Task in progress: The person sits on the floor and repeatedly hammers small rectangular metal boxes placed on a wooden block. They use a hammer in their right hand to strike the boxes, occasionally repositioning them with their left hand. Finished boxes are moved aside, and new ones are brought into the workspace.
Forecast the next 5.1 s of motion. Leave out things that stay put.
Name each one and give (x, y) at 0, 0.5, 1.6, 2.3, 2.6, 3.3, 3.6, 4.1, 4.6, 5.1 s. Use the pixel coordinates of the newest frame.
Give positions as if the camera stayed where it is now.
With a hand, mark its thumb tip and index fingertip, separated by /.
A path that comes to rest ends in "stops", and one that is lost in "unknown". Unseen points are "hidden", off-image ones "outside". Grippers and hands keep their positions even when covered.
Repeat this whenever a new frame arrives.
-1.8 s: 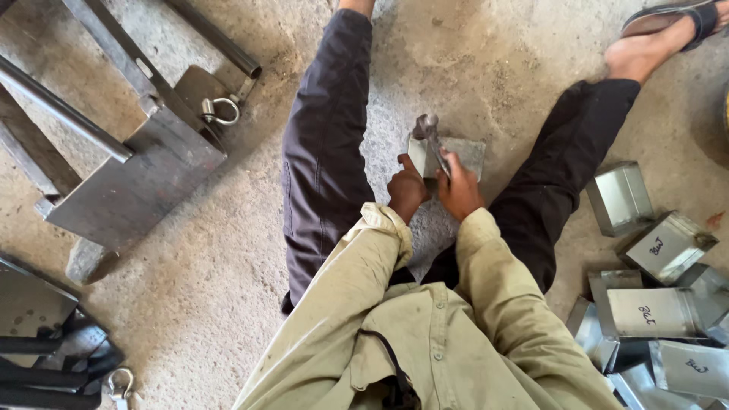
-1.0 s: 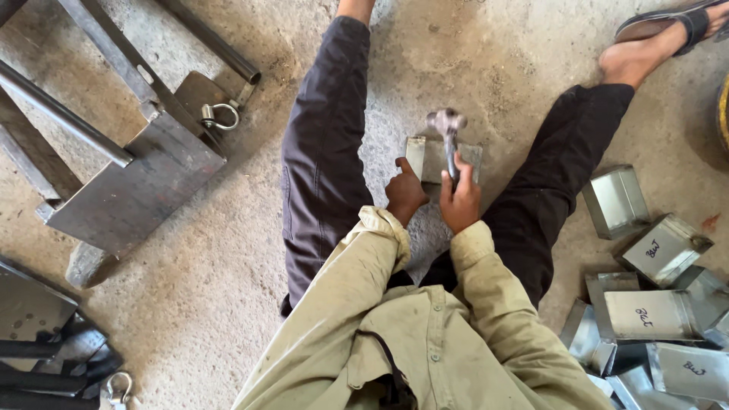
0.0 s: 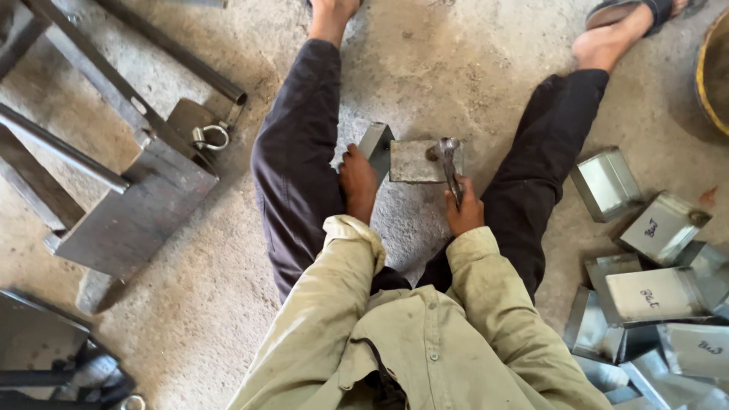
ball-peen hammer: (450, 167) (470, 161) (470, 154) (479, 162) (477, 160) (468, 182) (489, 169) (489, 169) (485, 167) (477, 159)
rectangular sheet-metal box: (375, 154) (395, 144) (410, 140) (396, 149) (399, 143) (400, 150) (401, 150) (401, 154) stops
left hand: (365, 163)/(355, 149) (373, 145)/(382, 128) (406, 139)/(415, 124) (422, 141)/(417, 122) (428, 172)/(418, 166) (440, 129)/(427, 138) (440, 130)/(424, 146) (440, 129)/(422, 143) (439, 132)/(422, 147) (439, 138)/(423, 151)
right hand: (449, 192)/(457, 178) (460, 183)/(473, 169) (462, 174)/(469, 161) (466, 187)/(483, 167) (466, 184)/(483, 166) (464, 204)/(477, 185) (474, 207)/(494, 185) (484, 201)/(497, 180) (481, 202)/(492, 178) (474, 194)/(486, 170)

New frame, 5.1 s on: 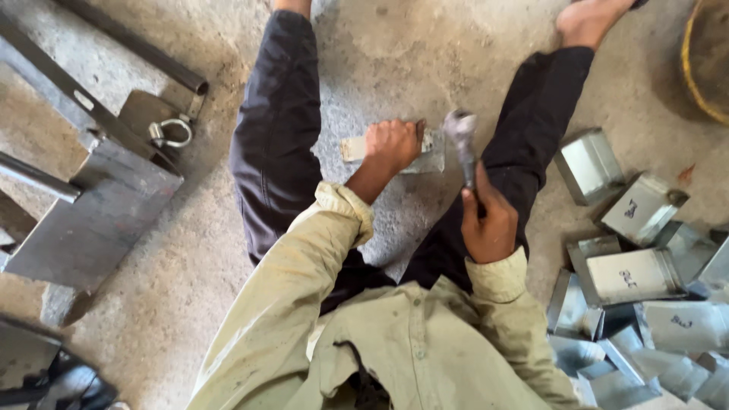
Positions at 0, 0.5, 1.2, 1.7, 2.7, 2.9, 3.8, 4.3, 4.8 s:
ball-peen hammer: (465, 149) (464, 154) (468, 152) (465, 163) (459, 189) (473, 202) (403, 180) (449, 182) (445, 162)
rectangular sheet-metal box: (385, 145) (385, 143) (386, 145) (388, 152) (424, 134) (419, 133) (418, 131) (387, 144) (375, 152)
left hand: (423, 122)/(407, 136) (423, 123)/(407, 138) (423, 127)/(408, 141) (424, 128)/(411, 141) (394, 128)/(403, 133) (386, 131)/(400, 132) (384, 133)/(396, 143) (406, 118)/(404, 135) (408, 114)/(396, 134)
right hand: (462, 187)/(474, 162) (468, 190)/(479, 163) (468, 192)/(481, 168) (464, 205)/(474, 183) (452, 245)/(476, 208) (457, 262)/(484, 236) (412, 225)/(416, 203) (445, 226)/(457, 202) (443, 198)/(453, 180)

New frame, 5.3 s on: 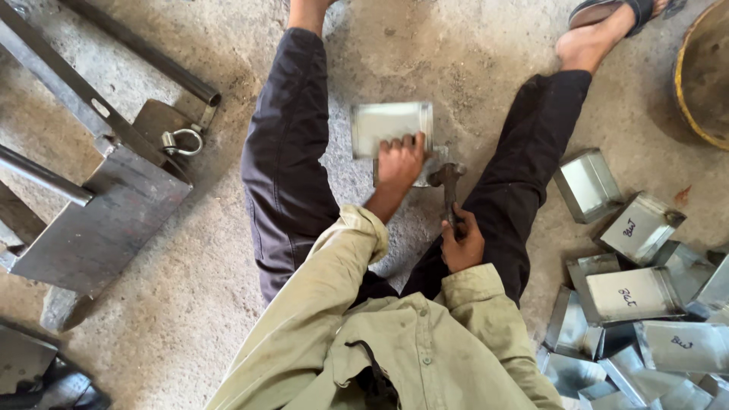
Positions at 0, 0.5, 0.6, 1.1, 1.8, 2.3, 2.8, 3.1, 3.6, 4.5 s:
ball-peen hammer: (449, 194) (461, 188) (467, 188) (452, 188) (449, 184) (441, 185) (433, 184) (429, 190) (446, 187) (429, 192)
rectangular sheet-metal box: (391, 129) (409, 176) (413, 174) (390, 176) (380, 186) (379, 181) (377, 178) (380, 184) (384, 164) (416, 158)
left hand: (432, 155)/(414, 136) (403, 145)/(404, 116) (416, 154)/(427, 131) (409, 159)/(425, 142) (392, 163)/(392, 159) (393, 160)/(392, 160) (396, 158)/(393, 157) (393, 166)/(391, 161) (402, 145)/(406, 133) (426, 151)/(440, 127)
right hand: (443, 224)/(450, 208) (451, 215)/(461, 201) (455, 214)/(466, 200) (443, 217)/(458, 200) (444, 213)/(458, 194) (437, 219)/(451, 194) (434, 219)/(442, 198) (432, 218)/(439, 198) (442, 215)/(454, 200) (428, 208)/(425, 208)

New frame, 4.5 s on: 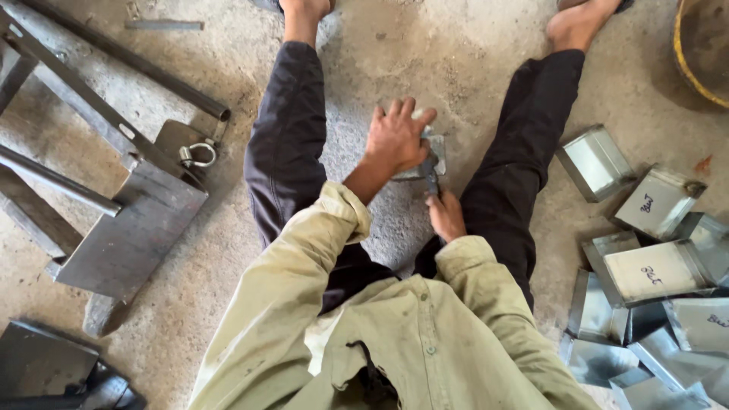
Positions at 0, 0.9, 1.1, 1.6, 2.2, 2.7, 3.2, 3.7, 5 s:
ball-peen hammer: (433, 179) (417, 174) (416, 172) (417, 174) (430, 162) (453, 172) (453, 170) (459, 162) (458, 169)
rectangular sheet-metal box: (411, 143) (401, 149) (403, 145) (409, 143) (415, 139) (367, 145) (372, 136) (376, 147) (379, 168)
left hand: (420, 136)/(432, 111) (432, 127)/(441, 115) (432, 126)/(442, 113) (434, 126)/(441, 115) (433, 144)/(439, 114) (345, 109)/(344, 102) (351, 104)/(360, 87) (355, 118)/(360, 103) (385, 141)/(389, 133)
right hand: (432, 195)/(431, 196) (416, 178)/(419, 186) (416, 178)/(418, 184) (417, 177)/(420, 180) (428, 168)/(431, 181) (447, 186)/(450, 200) (446, 191)/(445, 197) (458, 179)/(453, 190) (449, 181)/(463, 176)

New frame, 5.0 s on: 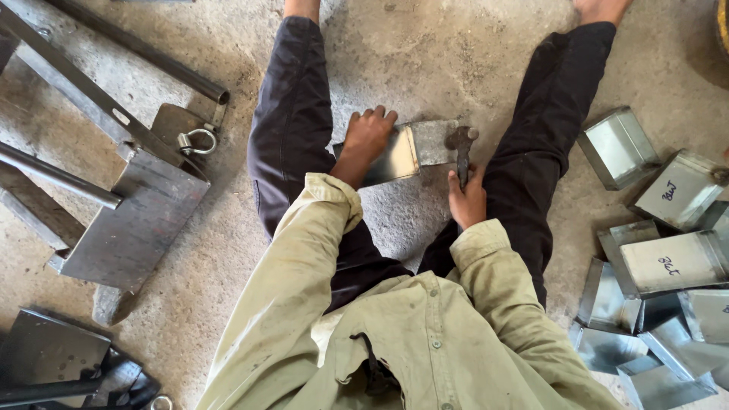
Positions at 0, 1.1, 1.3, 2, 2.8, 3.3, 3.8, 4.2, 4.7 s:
ball-peen hammer: (462, 157) (465, 154) (465, 157) (457, 164) (497, 142) (450, 143) (457, 145) (469, 160) (413, 156)
rectangular sheet-metal box: (379, 156) (380, 136) (385, 147) (436, 122) (393, 142) (393, 147) (392, 140) (408, 138) (447, 131)
left hand: (385, 127)/(389, 119) (404, 122)/(412, 102) (405, 126)/(410, 108) (407, 139)/(407, 115) (416, 133)/(416, 125) (414, 138)/(415, 127) (416, 135)/(415, 128) (414, 141)/(415, 121) (417, 147)/(415, 124)
right hand: (454, 171)/(468, 165) (459, 173)/(465, 161) (459, 173)/(464, 163) (449, 185)/(469, 161) (487, 168)/(502, 141) (454, 165)/(465, 139) (457, 175)/(469, 154) (457, 191)/(483, 152) (419, 193)/(428, 163)

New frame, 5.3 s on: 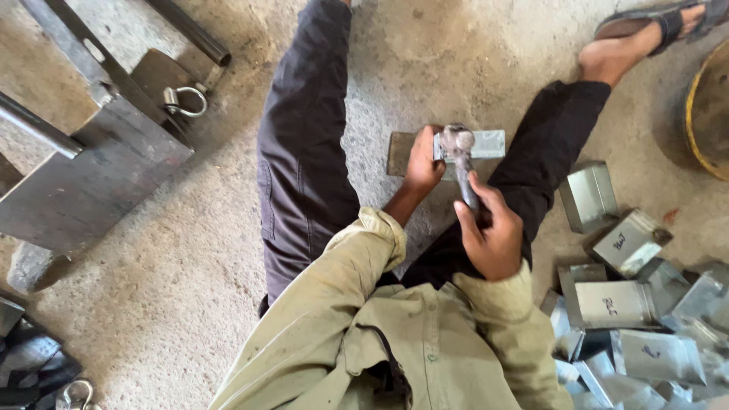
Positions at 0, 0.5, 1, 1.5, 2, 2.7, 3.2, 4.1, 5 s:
ball-peen hammer: (462, 166) (473, 174) (463, 182) (470, 183) (502, 181) (478, 186) (476, 187) (471, 182) (499, 209)
rectangular sheet-metal box: (470, 145) (469, 147) (468, 141) (464, 140) (427, 160) (418, 155) (428, 148) (429, 154) (465, 148)
left hand: (436, 151)/(443, 127) (435, 152)/(443, 129) (437, 151)/(443, 129) (435, 151)/(439, 128) (409, 144)/(405, 114) (398, 132)/(396, 111) (421, 118)/(416, 85) (399, 137)/(417, 109) (435, 139)/(439, 136)
right hand: (457, 201)/(470, 177) (467, 209)/(481, 186) (464, 219)/(479, 198) (471, 215)/(487, 196) (487, 205)/(504, 191) (469, 203)/(480, 193) (467, 201)/(477, 194) (459, 206)/(476, 189) (473, 245)/(503, 225)

